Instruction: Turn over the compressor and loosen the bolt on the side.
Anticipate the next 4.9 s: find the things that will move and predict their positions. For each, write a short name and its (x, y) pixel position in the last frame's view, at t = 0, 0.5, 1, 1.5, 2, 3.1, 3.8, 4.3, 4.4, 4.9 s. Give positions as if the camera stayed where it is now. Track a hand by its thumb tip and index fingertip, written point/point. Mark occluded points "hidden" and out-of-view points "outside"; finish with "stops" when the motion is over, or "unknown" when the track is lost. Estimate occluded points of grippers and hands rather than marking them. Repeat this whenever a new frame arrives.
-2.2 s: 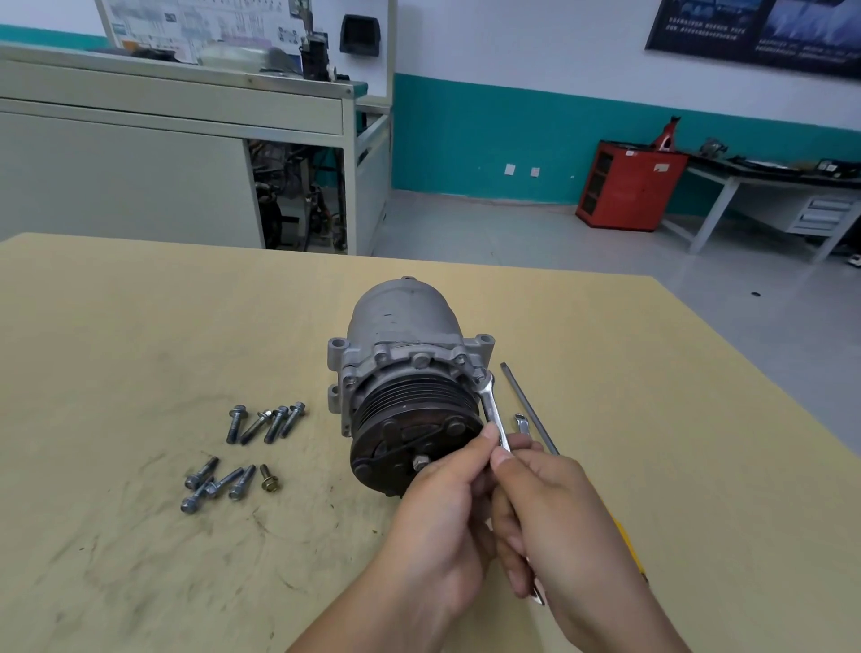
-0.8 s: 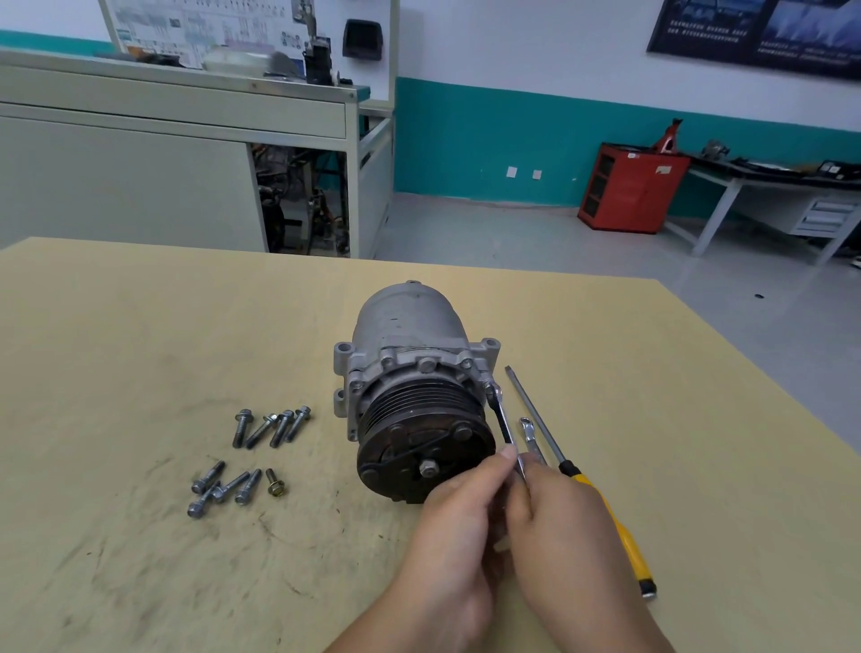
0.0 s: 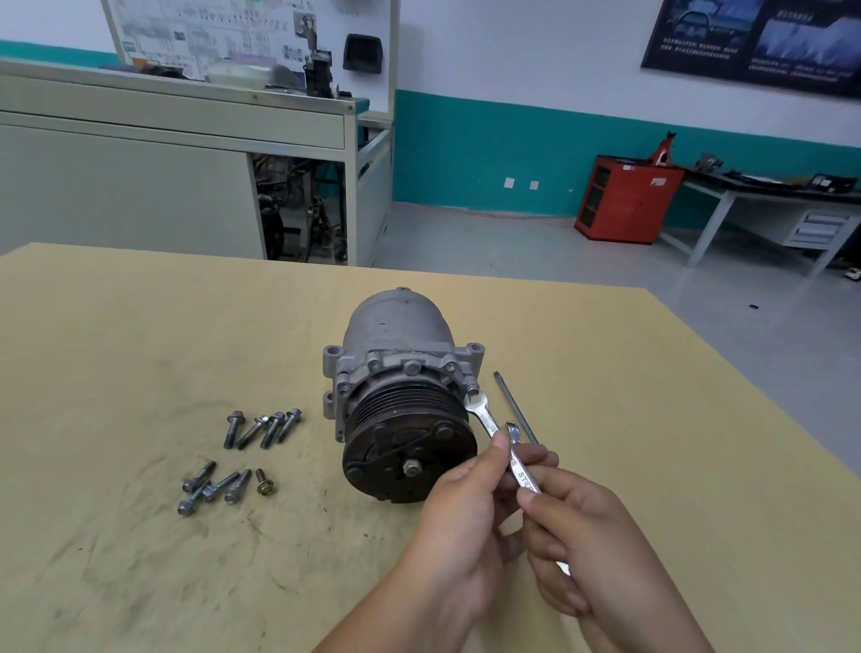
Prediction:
silver open-end wrench: (525, 481) (516, 464) (517, 485) (513, 483) (486, 484) (498, 481) (496, 488) (521, 473) (524, 473) (531, 466)
left hand: (510, 432)/(549, 457) (521, 425)/(553, 461) (505, 427)/(545, 458) (504, 425)/(545, 457) (484, 425)/(516, 465) (507, 440)/(543, 487) (497, 435)/(541, 484) (515, 429)/(553, 473) (520, 428)/(552, 476) (520, 427)/(551, 483)
right hand: (515, 493)/(481, 493) (515, 452)/(509, 433) (504, 497)/(483, 516) (497, 492)/(474, 513) (468, 490)/(435, 484) (492, 471)/(492, 448) (499, 482)/(472, 479) (517, 485)/(497, 522) (521, 477)/(489, 495) (527, 466)/(493, 454)

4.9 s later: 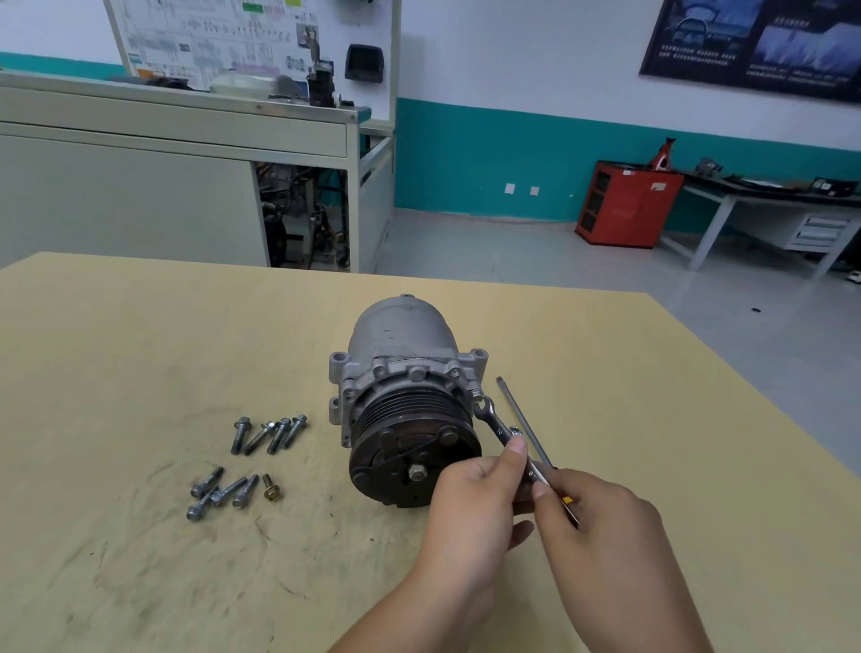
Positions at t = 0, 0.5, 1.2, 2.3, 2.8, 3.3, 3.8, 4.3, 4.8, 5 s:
silver open-end wrench: (535, 471) (538, 463) (528, 480) (502, 494) (516, 489) (533, 485) (523, 488) (499, 493) (503, 493) (514, 492)
left hand: (524, 432)/(556, 488) (529, 426)/(563, 485) (517, 427)/(554, 474) (496, 432)/(529, 469) (501, 436)/(533, 461) (520, 437)/(557, 463) (509, 434)/(532, 458) (501, 440)/(531, 463) (490, 446)/(525, 464) (497, 441)/(530, 466)
right hand: (532, 471)/(498, 459) (544, 454)/(519, 477) (526, 495)/(491, 487) (486, 532)/(491, 568) (520, 525)/(522, 566) (531, 513)/(530, 544) (525, 501)/(504, 536) (484, 524)/(479, 557) (497, 533)/(492, 565) (496, 527)/(510, 566)

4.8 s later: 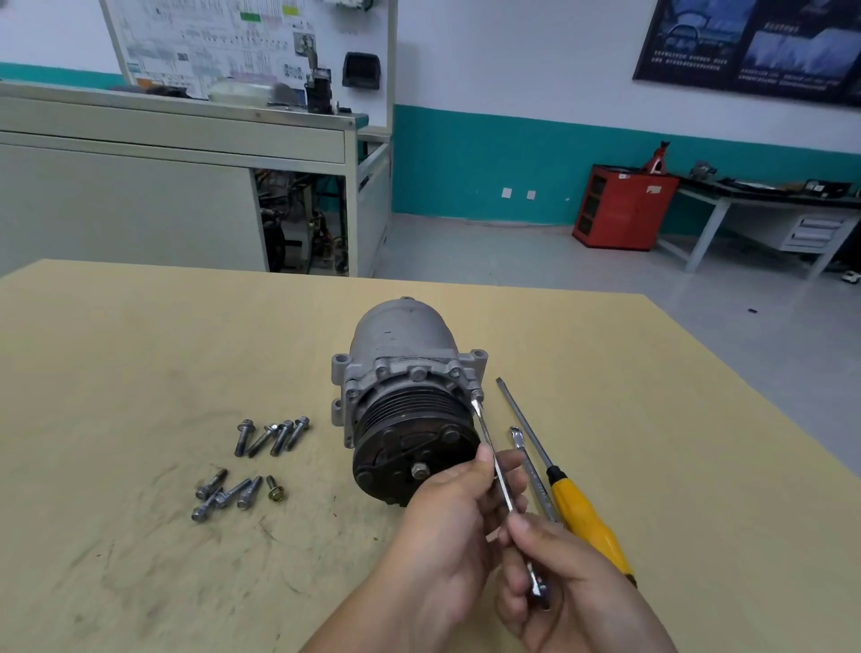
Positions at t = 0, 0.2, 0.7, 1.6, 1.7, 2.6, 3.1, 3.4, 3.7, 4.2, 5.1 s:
silver open-end wrench: (504, 489) (516, 487) (530, 485) (538, 476) (536, 475) (544, 466) (525, 477) (500, 487) (512, 485) (521, 484) (530, 486)
left hand: (491, 443)/(526, 460) (498, 439)/(531, 462) (521, 441)/(547, 466) (525, 437)/(551, 464) (522, 436)/(549, 463) (526, 431)/(554, 449) (510, 422)/(546, 446) (499, 446)/(528, 467) (502, 446)/(527, 464) (515, 437)/(540, 459) (519, 437)/(550, 463)
right hand: (500, 527)/(496, 558) (499, 521)/(513, 558) (517, 507)/(520, 537) (609, 545)/(534, 504) (608, 541)/(530, 500) (595, 505)/(547, 491) (522, 484)/(520, 515) (475, 516)/(474, 552) (509, 499)/(498, 541) (512, 497)/(509, 533) (589, 539)/(526, 524)

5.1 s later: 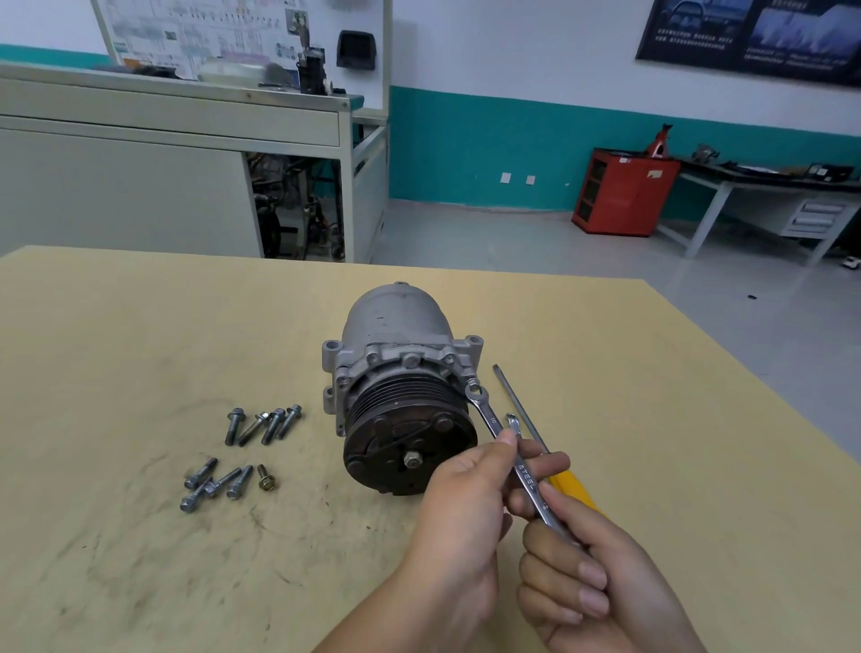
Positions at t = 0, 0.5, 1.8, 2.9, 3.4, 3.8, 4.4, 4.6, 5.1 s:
silver open-end wrench: (525, 475) (531, 468) (500, 480) (529, 473) (533, 468) (542, 467) (528, 469) (512, 475) (506, 480)
left hand: (514, 425)/(546, 451) (523, 422)/(550, 446) (496, 437)/(531, 465) (513, 434)/(546, 452) (520, 433)/(552, 449) (518, 434)/(552, 446) (515, 417)/(544, 444) (511, 415)/(540, 447) (494, 432)/(533, 457)
right hand: (585, 531)/(520, 514) (589, 517)/(542, 502) (500, 477)/(485, 513) (527, 472)/(533, 510) (533, 482)/(532, 511) (546, 464)/(521, 488) (523, 462)/(525, 488) (499, 478)/(498, 508) (502, 480)/(490, 515)

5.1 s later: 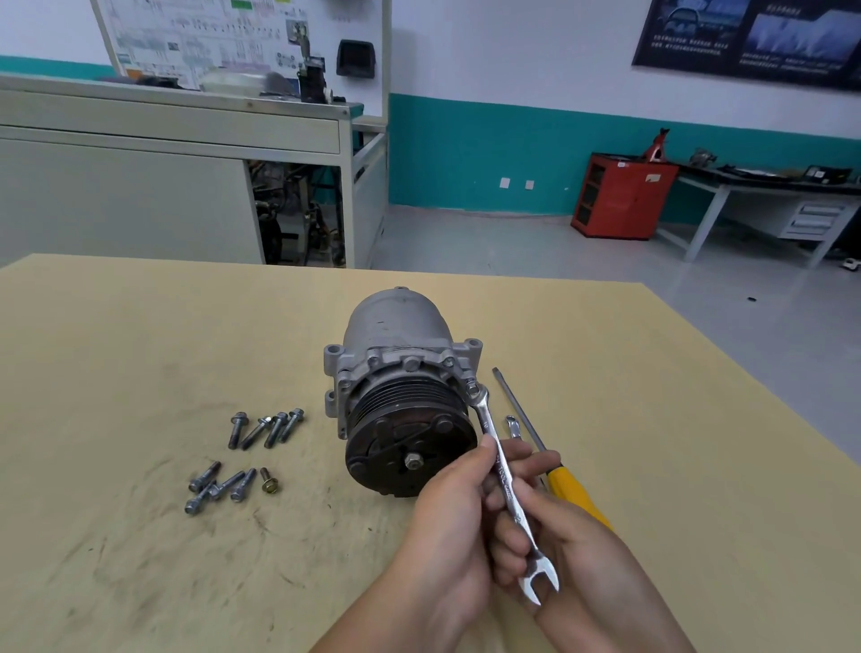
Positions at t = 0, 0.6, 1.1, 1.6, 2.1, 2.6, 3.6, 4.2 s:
silver open-end wrench: (506, 481) (521, 476) (531, 468) (538, 457) (533, 463) (510, 482) (525, 477) (524, 475)
left hand: (493, 434)/(532, 458) (505, 428)/(546, 454) (516, 421)/(550, 438) (519, 424)/(550, 432) (521, 419)/(548, 439) (497, 428)/(549, 454) (506, 420)/(547, 447) (500, 419)/(548, 443)
right hand: (501, 481)/(490, 515) (522, 471)/(501, 498) (581, 509)/(533, 476) (600, 505)/(545, 472) (527, 456)/(533, 481) (485, 479)/(492, 507) (527, 475)/(517, 517) (528, 475)/(514, 511)

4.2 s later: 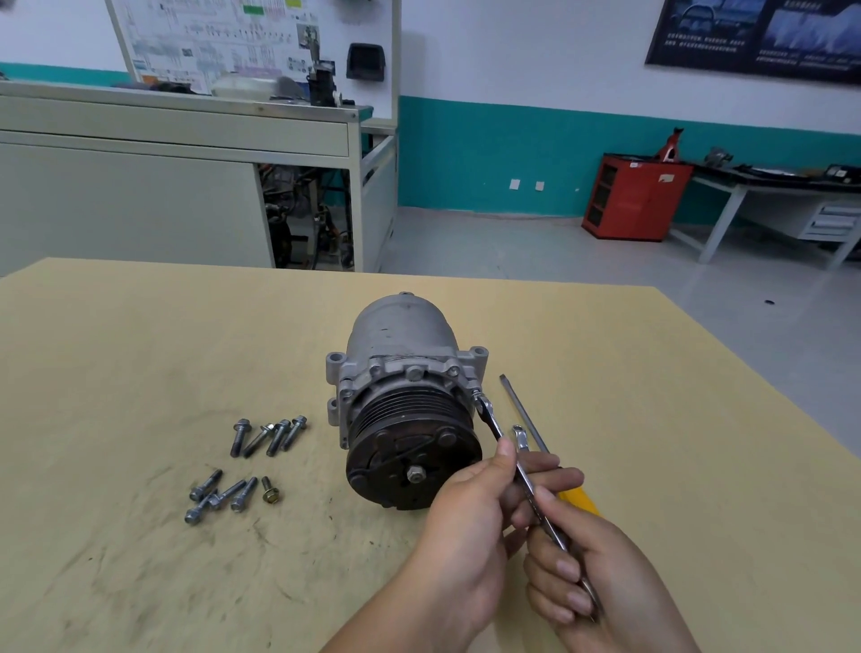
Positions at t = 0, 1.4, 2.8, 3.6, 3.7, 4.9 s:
left hand: (506, 431)/(555, 458) (511, 436)/(544, 466) stops
right hand: (534, 491)/(519, 529) (533, 504)/(491, 525) (549, 502)/(529, 504) (564, 531)/(516, 517) (537, 488)/(514, 514) (510, 490)/(508, 517)

